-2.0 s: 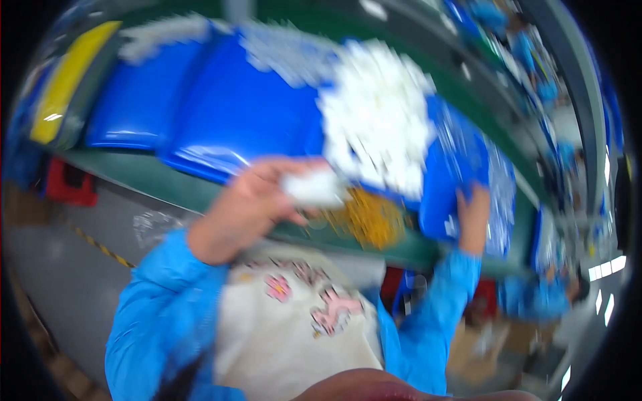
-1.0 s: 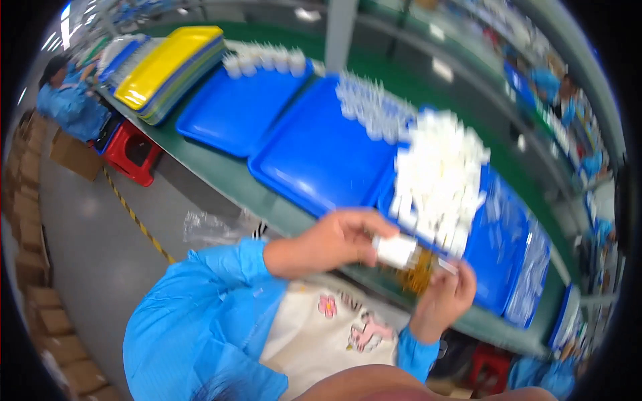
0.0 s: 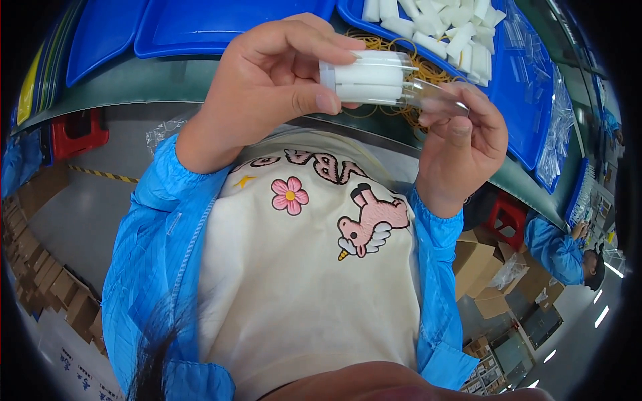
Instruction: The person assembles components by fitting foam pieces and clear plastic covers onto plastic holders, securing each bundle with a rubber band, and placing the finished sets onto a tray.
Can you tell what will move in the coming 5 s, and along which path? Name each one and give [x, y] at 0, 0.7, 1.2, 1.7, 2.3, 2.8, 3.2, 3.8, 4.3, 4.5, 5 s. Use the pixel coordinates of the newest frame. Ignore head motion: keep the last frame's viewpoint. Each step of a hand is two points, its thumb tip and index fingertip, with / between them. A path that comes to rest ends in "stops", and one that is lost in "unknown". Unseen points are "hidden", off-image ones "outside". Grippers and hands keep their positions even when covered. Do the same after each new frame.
foam-filled pronged plastic holder: [365, 78] [370, 94] [369, 97] [362, 98] [343, 93] [337, 92] [334, 88] [341, 89] [339, 103] [343, 111] [342, 110]
clear plastic cover: [433, 99] [433, 110] [421, 109] [412, 106] [396, 115] [387, 112] [385, 107] [384, 99] [383, 103] [362, 116] [355, 118]
left hand: [336, 106]/[351, 65] [348, 122]/[362, 77] [333, 114]/[362, 92] [333, 109]/[364, 99] [345, 113]/[353, 98] [340, 112]/[344, 97] [344, 108]/[347, 97] [335, 96]/[358, 79] [315, 148]/[335, 88] [316, 171]/[340, 100] [317, 176]/[336, 107]
right hand: [458, 122]/[469, 92] [435, 134]/[452, 106] [434, 135]/[451, 111] [432, 136]/[442, 104] [411, 142]/[433, 116] [399, 139]/[424, 116] [398, 131]/[420, 109] [397, 116]/[415, 96] [391, 118]/[414, 99] [375, 118]/[411, 95] [354, 127]/[389, 97]

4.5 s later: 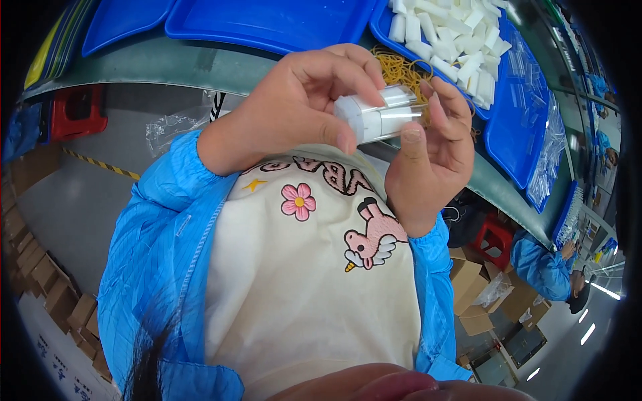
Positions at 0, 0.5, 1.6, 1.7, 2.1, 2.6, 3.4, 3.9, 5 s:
foam-filled pronged plastic holder: [375, 114] [375, 114] [346, 88] [370, 106] [366, 143] [394, 87] [419, 129] [425, 108] [423, 93]
yellow rubber band: hidden hidden hidden [438, 131] [439, 135] [405, 160] [417, 125] [425, 106] [425, 91]
left hand: [353, 163]/[374, 104] [349, 169]/[370, 110] [362, 127]/[380, 70] [380, 149]/[404, 95] [349, 190]/[379, 168] [396, 134]/[406, 96] [390, 152]/[451, 97] [399, 125]/[411, 72] [403, 143]/[402, 44]
right hand: [398, 126]/[433, 108] [380, 132]/[416, 107] [473, 128]/[477, 125] [452, 134]/[457, 128] [494, 119]/[478, 127] [427, 200]/[413, 205] [404, 140]/[431, 107] [437, 127]/[466, 113] [446, 107]/[460, 94]

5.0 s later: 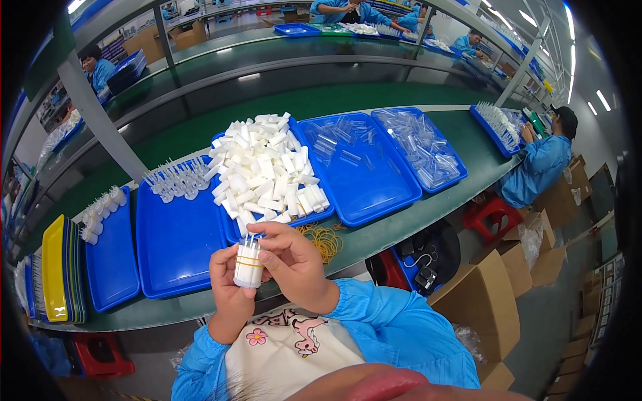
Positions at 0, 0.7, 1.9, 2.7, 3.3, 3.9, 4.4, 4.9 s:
foam-filled pronged plastic holder: [249, 264] [251, 264] [254, 265] [265, 257] [261, 257] [260, 264] [256, 257] [261, 257]
left hand: [252, 294]/[233, 245] [261, 293]/[233, 250] [262, 293]/[242, 255] [269, 288]/[240, 245] [264, 288]/[242, 250] [261, 291]/[239, 258] [261, 287]/[234, 247] [269, 288]/[232, 242]
right hand: [264, 257]/[261, 246] [259, 258]/[256, 246] [263, 251]/[252, 242] [262, 243]/[253, 233] [253, 250]/[246, 236] [250, 251]/[244, 243] [250, 245]/[243, 237] [251, 246]/[240, 238]

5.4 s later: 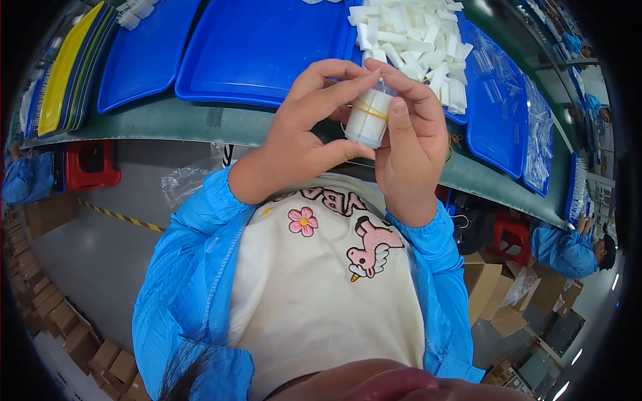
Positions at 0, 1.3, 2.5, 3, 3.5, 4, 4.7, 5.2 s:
foam-filled pronged plastic holder: [369, 114] [368, 110] [176, 24] outside outside hidden hidden hidden
yellow rubber band: [370, 111] [367, 107] [172, 24] hidden hidden hidden hidden hidden
clear pronged plastic holder: hidden hidden hidden hidden hidden hidden outside [350, 19]
left hand: [369, 164]/[374, 80] [367, 143]/[379, 79] [189, 33]/[183, 4] [168, 13]/outside [151, 14]/[126, 14] outside outside [352, 26]/[360, 12]
right hand: [401, 99]/[387, 78] [395, 102]/[390, 76] [455, 127]/[458, 107] [442, 127]/[439, 120] [443, 129]/[443, 121] [462, 122]/[461, 116] [414, 58]/[416, 52] [435, 44]/[440, 23]

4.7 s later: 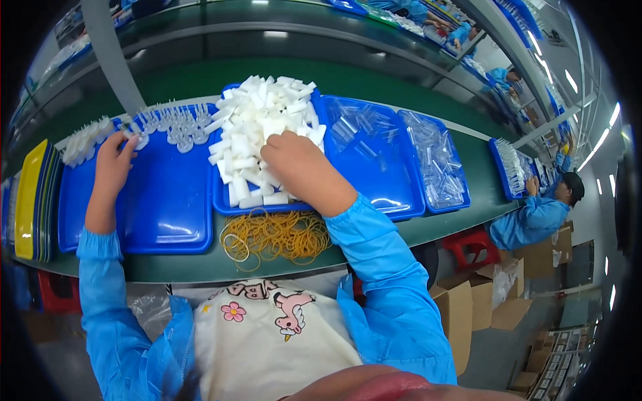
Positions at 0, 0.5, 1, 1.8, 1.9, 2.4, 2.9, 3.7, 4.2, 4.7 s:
clear pronged plastic holder: [136, 137] [206, 164] [226, 157] [235, 168] [222, 151] [224, 149] [225, 157] [230, 159] [237, 173] [219, 146]
white foam piece: hidden [276, 142] [281, 145] [243, 167] [229, 153] [230, 156] [231, 167] [236, 168] [244, 180] [223, 152]
white foam piece: hidden hidden hidden hidden hidden [275, 163] [259, 170] [281, 143] [245, 168] [217, 145]
left hand: [139, 142]/[136, 146] [207, 172]/[213, 153] [215, 168]/[217, 143] [225, 179]/[228, 156] [212, 161]/[214, 142] [208, 158]/[211, 138] [212, 169]/[215, 148] [216, 171]/[218, 152] [226, 183]/[227, 163] [204, 159]/[205, 139]
right hand: [274, 167]/[273, 161] [276, 152]/[274, 130] [287, 150]/[293, 136] [257, 182]/[259, 168] [282, 148]/[284, 137] [282, 172]/[270, 159] [275, 170]/[270, 162] [294, 152]/[293, 138] [260, 182]/[258, 172] [258, 177]/[255, 161]

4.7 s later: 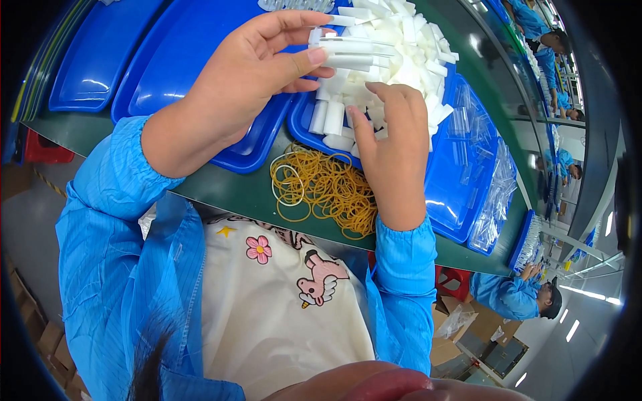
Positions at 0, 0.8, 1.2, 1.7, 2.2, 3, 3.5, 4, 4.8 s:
clear pronged plastic holder: [348, 50] [338, 52] [336, 53] [353, 78] [353, 96] [351, 111] [340, 82] [350, 84] [352, 83]
white foam piece: hidden [369, 102] [401, 90] [426, 106] [404, 111] [357, 111] hidden hidden hidden
white foam piece: hidden hidden hidden hidden hidden hidden hidden [390, 113] [417, 102]
left hand: [319, 54]/[327, 27] [307, 44]/[319, 31] [305, 49]/[315, 31] [325, 77]/[334, 53] [328, 100]/[337, 78] [319, 116]/[329, 87] [321, 84]/[328, 62] [320, 75]/[323, 68] [323, 89]/[338, 60]
right hand: [361, 115]/[372, 96] [363, 111]/[367, 99] [402, 113]/[412, 99] [443, 110]/[437, 111] [423, 114]/[422, 114] [377, 121]/[377, 118] [408, 109]/[421, 93] [383, 119]/[398, 100] [422, 113]/[432, 106]

